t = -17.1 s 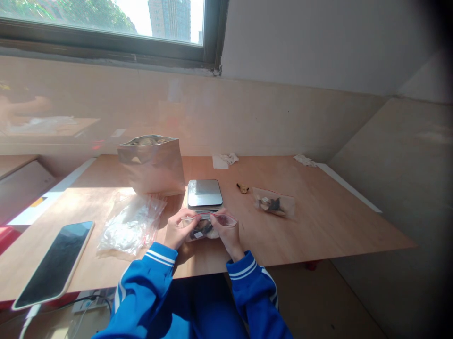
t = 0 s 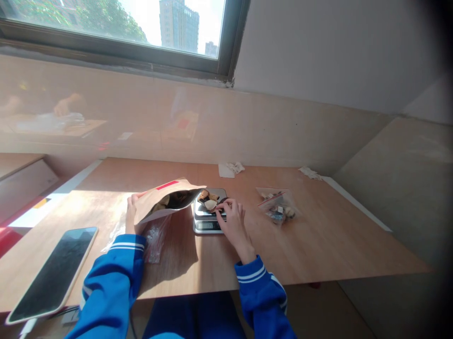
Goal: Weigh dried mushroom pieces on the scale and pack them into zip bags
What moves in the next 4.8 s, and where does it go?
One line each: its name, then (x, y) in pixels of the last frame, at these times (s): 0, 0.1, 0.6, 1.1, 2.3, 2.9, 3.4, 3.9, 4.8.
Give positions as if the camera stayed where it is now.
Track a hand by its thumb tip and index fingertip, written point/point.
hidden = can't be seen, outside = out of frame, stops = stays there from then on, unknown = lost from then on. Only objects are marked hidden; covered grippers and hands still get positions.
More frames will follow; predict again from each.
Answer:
brown paper pouch: (164, 201) (165, 200) (165, 200) (165, 200) (159, 170) stops
clear zip bag with red seal: hidden hidden hidden hidden hidden hidden (152, 233) (189, 202) (190, 216)
tan dried mushroom slice: (219, 209) (220, 209) (219, 211) (244, 223) (248, 220) stops
left hand: (156, 203)/(146, 195) (157, 203)/(146, 195) (156, 204)/(146, 195) (152, 204)/(145, 195) (150, 198)/(141, 192) (144, 210)/(151, 211) (162, 237)/(164, 233) (188, 220)/(189, 213) (175, 210)/(178, 212)
right hand: (219, 211)/(218, 209) (218, 213)/(217, 210) (220, 216)/(218, 212) (251, 225)/(247, 222) (252, 230)/(247, 224) (251, 231)/(247, 222) (251, 230)/(247, 221) (214, 228)/(212, 235) (227, 202)/(222, 204)

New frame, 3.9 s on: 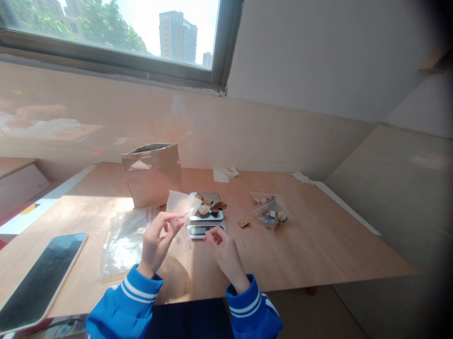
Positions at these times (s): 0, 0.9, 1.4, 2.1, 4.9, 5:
clear zip bag with red seal: (181, 206) (183, 220) (171, 225) stops
bunch of dried mushroom pieces: (208, 205) (208, 205) (208, 205) (187, 213) (189, 201) (179, 207)
left hand: (180, 225)/(181, 218) (168, 215)/(170, 217) (155, 217)/(160, 218) (162, 217)/(165, 215) stops
right hand: (207, 232)/(205, 240) (220, 206)/(216, 209) (225, 205)/(226, 207) (199, 207)/(189, 200) (196, 204)/(192, 198) (188, 208)/(182, 201)

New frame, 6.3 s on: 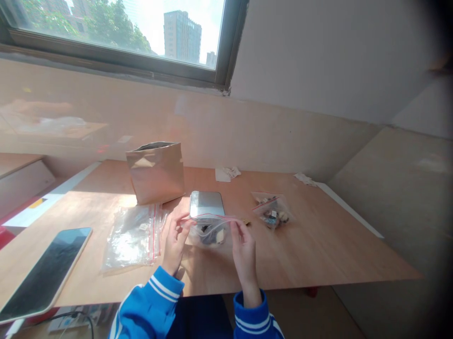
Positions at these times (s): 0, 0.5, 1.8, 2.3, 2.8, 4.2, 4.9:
clear zip bag with red seal: (210, 232) (214, 237) (212, 241) stops
bunch of dried mushroom pieces: (212, 234) (215, 240) (210, 246) (211, 241) (213, 247) (212, 243) (211, 243)
left hand: (189, 223)/(189, 216) (192, 225)/(193, 225) (189, 226)/(190, 224) (188, 228)/(189, 224) (196, 231)/(195, 229) stops
right hand: (235, 224)/(226, 223) (244, 226)/(236, 223) (238, 227)/(234, 227) (239, 226)/(236, 225) (233, 228)/(231, 223) (229, 230)/(224, 226) (225, 230)/(222, 229)

